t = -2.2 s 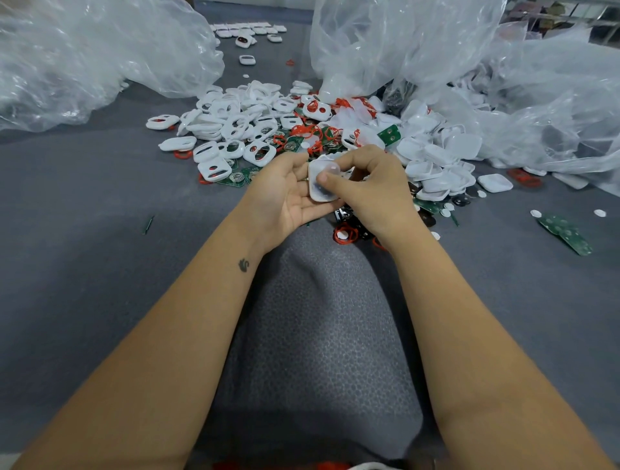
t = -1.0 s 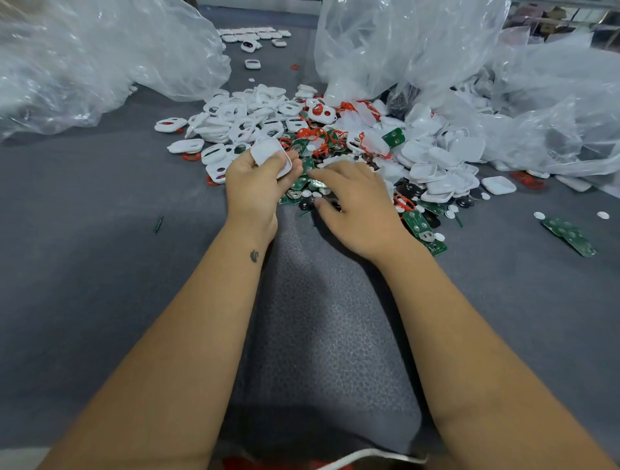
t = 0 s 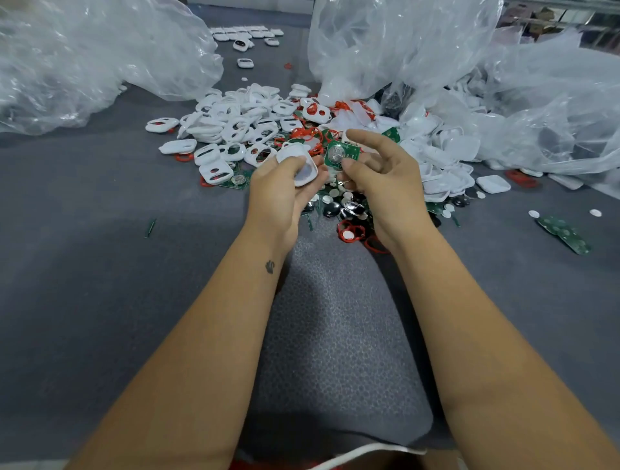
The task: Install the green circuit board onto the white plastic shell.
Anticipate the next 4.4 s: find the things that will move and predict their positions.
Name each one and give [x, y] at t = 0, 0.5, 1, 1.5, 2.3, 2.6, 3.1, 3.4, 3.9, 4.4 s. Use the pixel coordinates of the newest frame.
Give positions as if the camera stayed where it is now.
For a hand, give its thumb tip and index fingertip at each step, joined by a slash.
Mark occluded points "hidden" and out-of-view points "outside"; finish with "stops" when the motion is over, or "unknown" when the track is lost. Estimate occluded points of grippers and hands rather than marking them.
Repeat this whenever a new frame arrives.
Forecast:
white plastic shell: [298, 165] [309, 169] [311, 167] [315, 174] [320, 171] [319, 170] [323, 165] [331, 167] [332, 167] [322, 166]
white silicone pad: [301, 170] [310, 173] [313, 171] [318, 177] hidden hidden hidden hidden hidden hidden
small green circuit board: [342, 155] [341, 164] [346, 162] [336, 161] [327, 172] [325, 172] [326, 165] [333, 167] [334, 165] [325, 165]
left hand: [303, 162]/[306, 159] [305, 163]/[312, 160] [314, 166]/[319, 159] [312, 168]/[324, 163] [314, 165]/[329, 160] [319, 172]/[319, 161] [321, 168]/[325, 149] [328, 170]/[332, 149] [329, 169]/[336, 156] [319, 166]/[327, 159]
right hand: [345, 163]/[345, 138] [338, 173]/[346, 146] [342, 176]/[349, 150] [336, 176]/[338, 154] [329, 183]/[331, 169] [328, 181]/[329, 166] [351, 160]/[343, 151] [342, 165]/[342, 163] [340, 163]/[340, 169] [406, 145]/[392, 143]

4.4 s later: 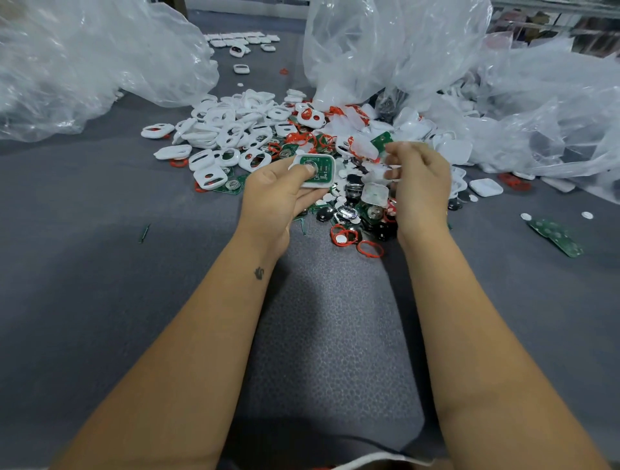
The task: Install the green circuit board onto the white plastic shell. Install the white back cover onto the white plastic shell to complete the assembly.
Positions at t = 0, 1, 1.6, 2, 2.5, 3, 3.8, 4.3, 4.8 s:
white plastic shell: [314, 171] [311, 171] [317, 175] [317, 178] [316, 175] [314, 176] [318, 187] [319, 180] [325, 171]
white back cover: hidden [360, 155] [354, 173] [337, 174] [337, 167] [348, 155] [322, 184] [321, 177] [327, 169]
left hand: [311, 170]/[318, 164] [310, 172]/[316, 160] [317, 176]/[313, 166] [319, 178]/[329, 170] [326, 178]/[324, 168] [313, 177]/[320, 167] [309, 170]/[325, 171] [317, 188]/[325, 161] [323, 182]/[328, 158]
right hand: [396, 150]/[383, 148] [368, 180]/[370, 141] [365, 180]/[346, 157] [339, 168]/[345, 146] [326, 168]/[334, 161] [343, 173]/[349, 145] [329, 198]/[320, 166] [336, 176]/[328, 149] [329, 176]/[325, 167]

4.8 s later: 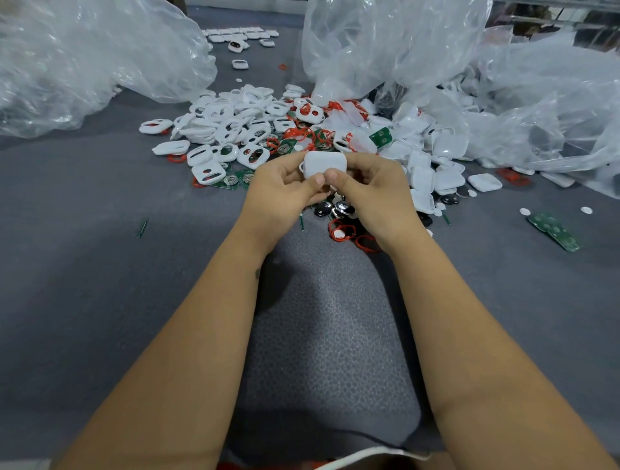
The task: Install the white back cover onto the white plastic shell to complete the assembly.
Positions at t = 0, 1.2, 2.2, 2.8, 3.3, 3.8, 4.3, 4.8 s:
white plastic shell: [324, 167] [323, 176] [321, 174] [324, 170] [322, 164] [316, 162] [337, 166] [321, 185]
white back cover: [325, 164] [324, 175] [322, 173] [324, 167] [323, 161] [317, 159] [338, 164] [322, 183]
left hand: [321, 177]/[326, 153] [316, 163]/[322, 163] [318, 162]/[321, 159] [325, 175]/[324, 152] [326, 179]/[327, 149] [316, 174]/[315, 150] [317, 166]/[329, 153] [314, 178]/[318, 165]
right hand: [327, 171]/[323, 162] [333, 156]/[323, 159] [329, 164]/[323, 160] [331, 160]/[332, 155] [335, 159]/[336, 146] [320, 178]/[326, 142] [332, 171]/[335, 144] [326, 178]/[324, 174]

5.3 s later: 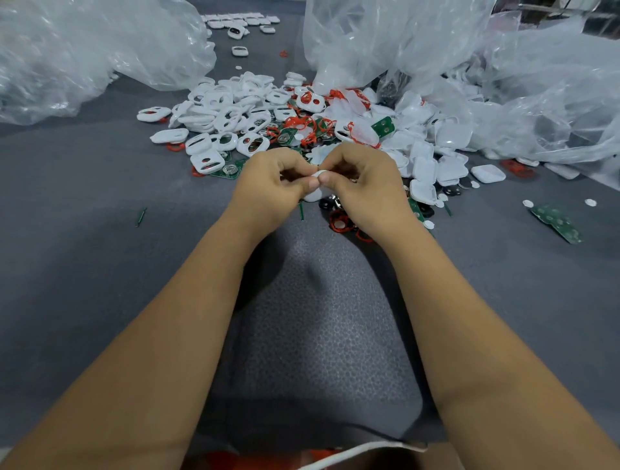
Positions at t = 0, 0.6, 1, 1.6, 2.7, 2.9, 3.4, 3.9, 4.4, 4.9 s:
white plastic shell: [316, 185] [311, 166] [317, 157] [317, 162] [322, 161] [319, 156] [322, 159] stops
white back cover: [316, 184] [311, 165] [318, 156] hidden hidden hidden hidden hidden hidden hidden
left hand: [312, 180]/[312, 176] [301, 173]/[309, 144] [305, 169]/[309, 137] [300, 159]/[300, 134] [319, 183]/[326, 141] [317, 178]/[315, 139] [327, 176]/[323, 145] [332, 185]/[328, 151] [331, 180]/[325, 160] [329, 178]/[321, 157]
right hand: [324, 176]/[324, 177] [318, 186]/[318, 161] [323, 173]/[320, 154] [335, 172]/[321, 146] [319, 166]/[316, 154] [320, 159]/[312, 147] [327, 157]/[316, 148] [333, 161]/[322, 151] [319, 165]/[316, 153] [319, 169]/[315, 148]

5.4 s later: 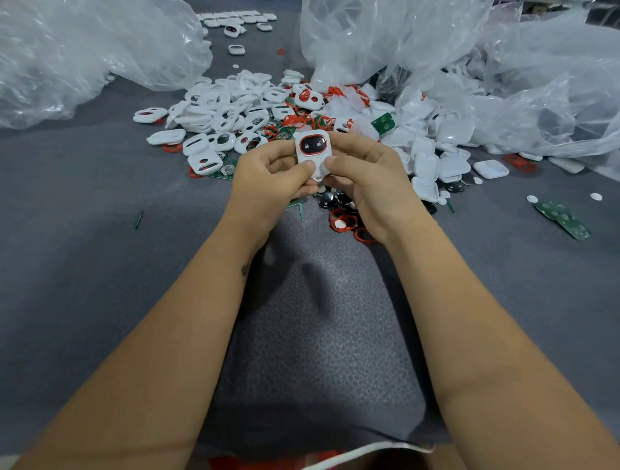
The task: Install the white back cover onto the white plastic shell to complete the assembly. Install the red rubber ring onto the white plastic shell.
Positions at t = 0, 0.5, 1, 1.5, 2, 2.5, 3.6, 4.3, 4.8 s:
white plastic shell: [313, 154] [313, 155] [317, 165] [318, 161] [408, 124] outside [607, 190] stops
white plastic shell: [250, 142] [250, 142] [250, 142] [250, 142] [250, 142] [250, 142] [259, 148] [282, 155] [286, 152]
red rubber ring: hidden hidden hidden hidden hidden hidden [341, 218] [327, 172] [325, 144]
red rubber ring: hidden hidden hidden hidden hidden hidden [338, 221] [328, 179] [315, 212]
left hand: [310, 166]/[314, 149] [318, 166]/[312, 150] [313, 173]/[310, 156] [316, 163]/[289, 129] [376, 144]/[381, 130] [478, 206]/[501, 206] [262, 155]/[249, 155] [276, 140]/[278, 144] [330, 146]/[325, 141]
right hand: [329, 167]/[317, 142] [321, 169]/[319, 147] [327, 178]/[324, 159] [326, 173]/[331, 157] [385, 135]/[384, 132] [603, 206]/[611, 199] [351, 177]/[340, 188] [332, 172]/[320, 163] [337, 150]/[332, 139]

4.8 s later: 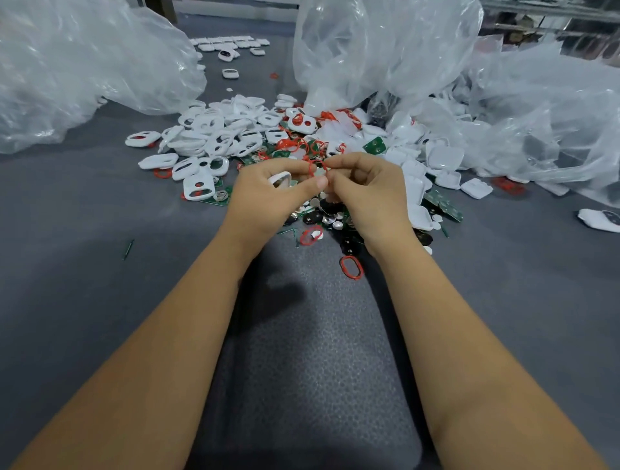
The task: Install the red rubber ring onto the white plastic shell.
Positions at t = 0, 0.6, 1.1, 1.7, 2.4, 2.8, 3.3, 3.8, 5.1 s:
white plastic shell: [280, 179] [267, 175] [268, 177] [291, 171] [307, 171] [311, 178] [306, 174] [300, 173] [286, 150]
red rubber ring: [319, 171] [314, 171] [313, 172] [312, 174] [320, 173] [322, 179] [319, 180] [312, 175] [294, 156]
left hand: [324, 174]/[319, 169] [303, 173]/[305, 163] [306, 178]/[306, 171] [296, 182]/[297, 154] [307, 171]/[314, 161] [308, 166]/[329, 176] [305, 173]/[318, 175] [312, 175]/[319, 171] [289, 164]/[294, 153]
right hand: [331, 177]/[325, 166] [306, 189]/[309, 159] [306, 191]/[309, 163] [304, 190]/[309, 166] [314, 187]/[318, 161] [319, 192]/[320, 177] [316, 194]/[317, 179] [311, 188]/[309, 159] [338, 185]/[323, 182]

